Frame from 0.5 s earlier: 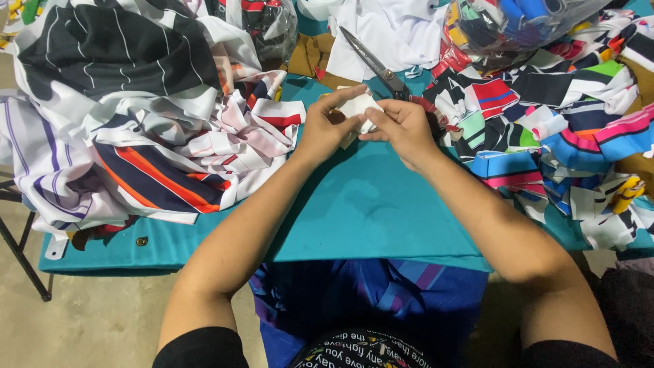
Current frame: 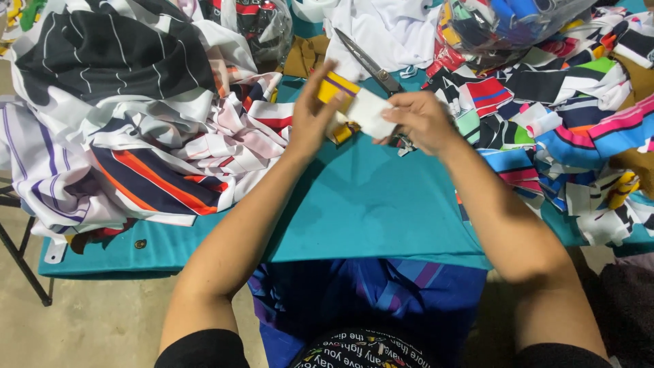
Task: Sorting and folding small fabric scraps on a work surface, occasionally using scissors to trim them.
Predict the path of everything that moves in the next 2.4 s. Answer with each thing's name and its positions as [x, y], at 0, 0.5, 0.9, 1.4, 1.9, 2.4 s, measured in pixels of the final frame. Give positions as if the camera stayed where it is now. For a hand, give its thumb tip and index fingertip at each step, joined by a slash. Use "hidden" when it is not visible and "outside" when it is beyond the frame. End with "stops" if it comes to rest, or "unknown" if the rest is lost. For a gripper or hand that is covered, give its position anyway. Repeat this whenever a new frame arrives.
yellow fabric strip with purple stripe: [356, 105] [342, 60] [322, 60] [359, 123] [361, 169] [374, 179]
left hand: [341, 95]/[331, 61] [288, 63]/[240, 35] [251, 60]/[210, 39] [230, 128]/[193, 99] [236, 166]/[235, 149] [260, 180]/[266, 172]
right hand: [382, 116]/[374, 117] [458, 77]/[465, 87] [450, 82]/[455, 91] [497, 137]/[498, 142] [494, 163]/[493, 164] [495, 168]/[495, 157]

